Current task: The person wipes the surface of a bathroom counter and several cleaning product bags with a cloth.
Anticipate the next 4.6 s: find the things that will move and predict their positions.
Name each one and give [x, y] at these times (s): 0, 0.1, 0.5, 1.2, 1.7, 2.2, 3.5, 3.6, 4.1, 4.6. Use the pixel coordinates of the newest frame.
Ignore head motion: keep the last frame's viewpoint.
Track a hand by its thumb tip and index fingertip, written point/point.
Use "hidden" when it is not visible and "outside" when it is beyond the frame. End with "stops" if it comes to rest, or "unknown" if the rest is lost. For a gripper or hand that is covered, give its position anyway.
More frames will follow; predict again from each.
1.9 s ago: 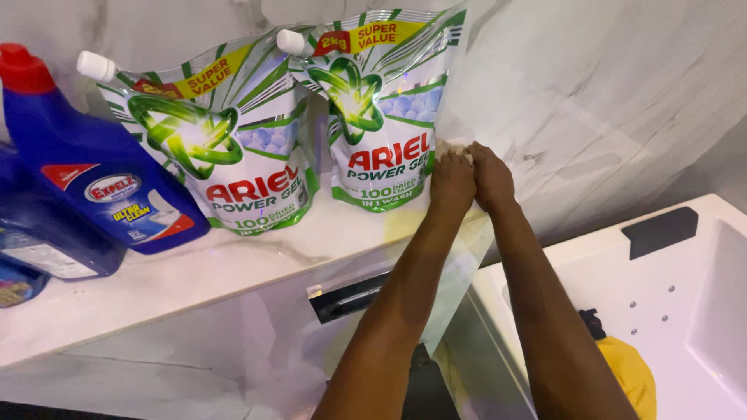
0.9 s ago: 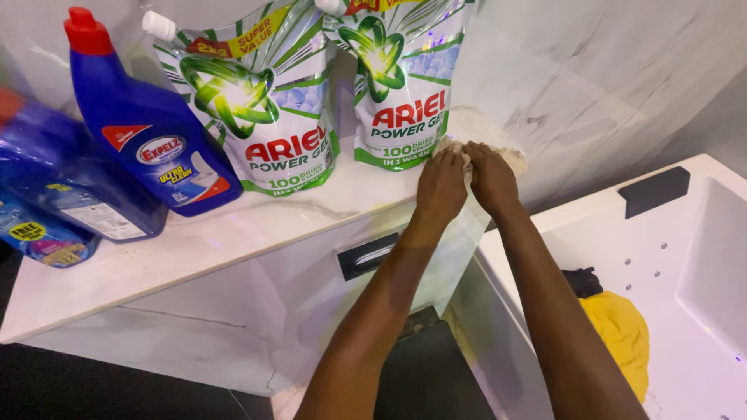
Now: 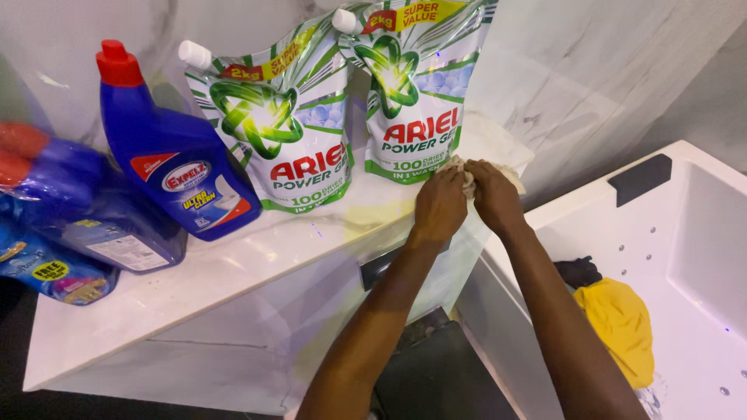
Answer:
beige cleaning cloth: [469, 174] [469, 173] [464, 175] [462, 185] [457, 179] [455, 180] [313, 233] [306, 236] [316, 233] [280, 243]
left hand: [461, 188]/[462, 168] [461, 188]/[463, 172] [457, 180]/[461, 168] [460, 182]/[456, 181] [452, 174]/[446, 174] [449, 179]/[445, 175] [305, 247]/[302, 236] [295, 251]/[293, 241] [311, 256]/[305, 234] [271, 261]/[269, 246]
right hand: [481, 184]/[467, 164] [480, 185]/[467, 164] [476, 182]/[465, 166] [477, 194]/[463, 176] [468, 184]/[451, 167] [463, 185]/[449, 168] [333, 240]/[319, 221] [326, 244]/[312, 225] [332, 253]/[322, 230] [301, 258]/[290, 236]

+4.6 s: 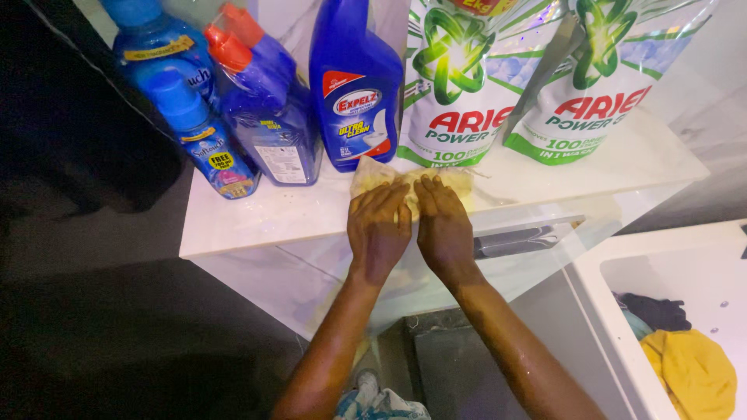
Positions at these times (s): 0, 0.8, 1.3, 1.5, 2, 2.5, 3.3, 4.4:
beige cleaning cloth: [412, 187] [365, 187] [323, 196] [305, 202] [282, 206] [343, 205] [454, 201] [567, 179]
left hand: [402, 202]/[404, 186] [356, 205]/[358, 188] [317, 214]/[318, 199] [299, 222]/[299, 206] [282, 226]/[278, 210] [338, 224]/[337, 211] [448, 221]/[448, 207] [563, 194]/[565, 177]
right hand: [424, 208]/[420, 183] [379, 209]/[373, 184] [345, 221]/[332, 193] [328, 225]/[313, 199] [310, 232]/[294, 206] [359, 235]/[350, 209] [465, 230]/[460, 207] [574, 200]/[573, 181]

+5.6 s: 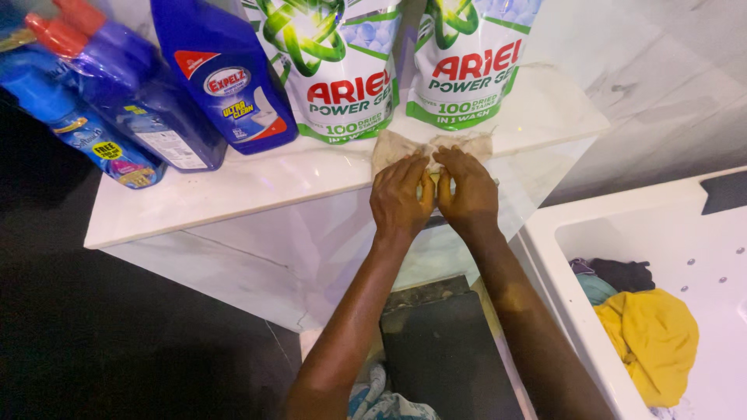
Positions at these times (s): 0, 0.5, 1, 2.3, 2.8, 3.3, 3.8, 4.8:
beige cleaning cloth: [432, 154] [374, 160] [304, 164] [119, 202] [137, 206] [183, 203] [245, 189] [377, 162]
left hand: [424, 174]/[424, 159] [369, 181]/[367, 165] [300, 184]/[296, 170] [116, 219]/[115, 209] [128, 219]/[131, 212] [174, 223]/[178, 215] [240, 206]/[241, 196] [379, 176]/[374, 165]
right hand: [444, 172]/[437, 155] [389, 178]/[380, 160] [322, 182]/[310, 163] [146, 221]/[132, 201] [168, 227]/[146, 207] [210, 229]/[192, 211] [270, 211]/[255, 195] [400, 179]/[387, 160]

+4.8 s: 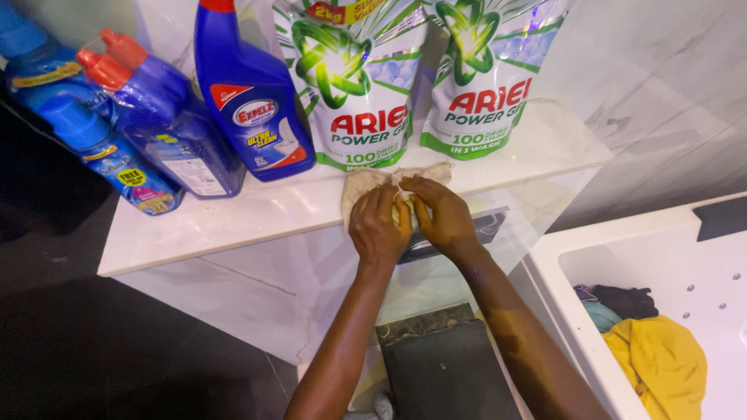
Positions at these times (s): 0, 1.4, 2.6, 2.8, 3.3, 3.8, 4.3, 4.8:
beige cleaning cloth: [397, 184] [503, 157] [551, 108] [552, 106] [554, 123] [540, 143] [520, 153] [477, 169]
left hand: [399, 198]/[395, 188] [504, 173]/[502, 158] [547, 135]/[548, 110] [548, 136]/[550, 109] [547, 151]/[549, 123] [536, 171]/[538, 141] [518, 176]/[520, 157] [470, 194]/[475, 179]
right hand: [418, 202]/[406, 183] [515, 171]/[509, 154] [563, 112]/[557, 100] [564, 111]/[558, 100] [560, 130]/[555, 120] [554, 150]/[545, 138] [533, 166]/[525, 151] [491, 184]/[482, 167]

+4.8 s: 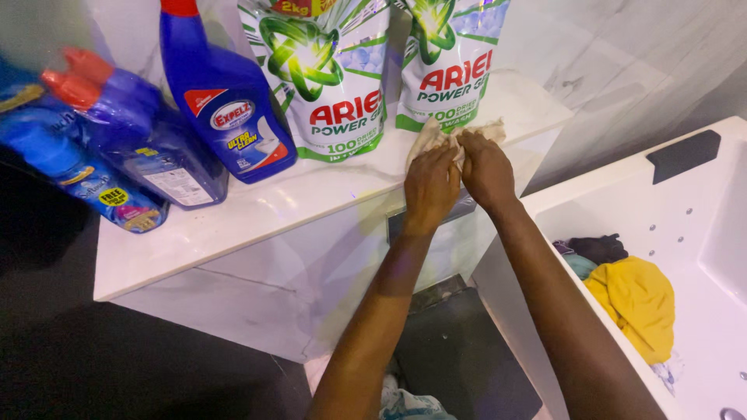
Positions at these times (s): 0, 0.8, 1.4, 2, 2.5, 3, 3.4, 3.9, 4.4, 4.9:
beige cleaning cloth: [455, 140] [372, 161] [300, 183] [253, 197] [263, 200] [308, 188] [350, 173] [343, 175] [299, 188] [237, 205]
left hand: [453, 164]/[455, 150] [374, 184]/[372, 172] [303, 204]/[301, 195] [253, 219]/[249, 211] [268, 216]/[265, 210] [316, 201]/[309, 196] [359, 189]/[352, 180] [347, 190]/[343, 183] [301, 202]/[298, 197] [240, 221]/[237, 216]
right hand: [470, 152]/[460, 137] [390, 174]/[379, 160] [324, 194]/[308, 179] [281, 211]/[263, 192] [288, 210]/[273, 195] [327, 199]/[315, 185] [369, 186]/[359, 171] [362, 187]/[350, 173] [320, 198]/[305, 185] [265, 212]/[249, 201]

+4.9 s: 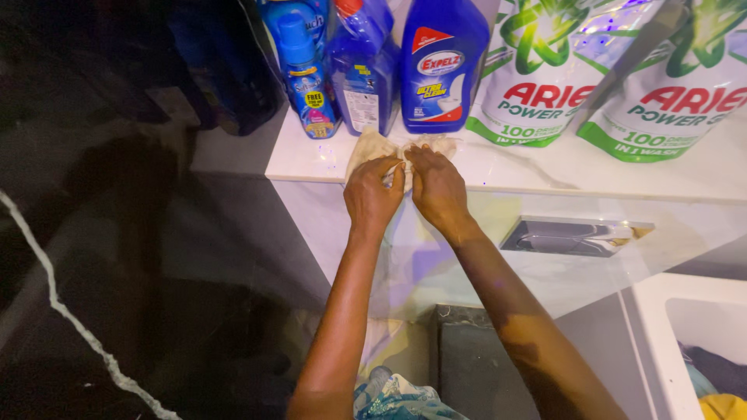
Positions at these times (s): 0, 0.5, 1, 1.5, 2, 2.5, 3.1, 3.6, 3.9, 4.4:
beige cleaning cloth: [400, 152] [369, 148] [368, 147] [373, 146] [419, 158] [475, 166] [538, 173] [597, 179] [632, 183] [694, 192]
left hand: [398, 166]/[397, 161] [367, 160]/[366, 156] [367, 159]/[366, 154] [374, 160]/[374, 156] [420, 171]/[418, 168] [476, 182]/[474, 175] [540, 190]/[538, 181] [598, 195]/[595, 187] [631, 200]/[630, 190] [687, 214]/[697, 199]
right hand: [418, 169]/[409, 153] [386, 164]/[377, 148] [385, 162]/[376, 146] [392, 167]/[384, 147] [434, 179]/[426, 159] [487, 190]/[481, 168] [548, 196]/[543, 176] [607, 202]/[603, 181] [645, 205]/[639, 184] [711, 206]/[704, 188]

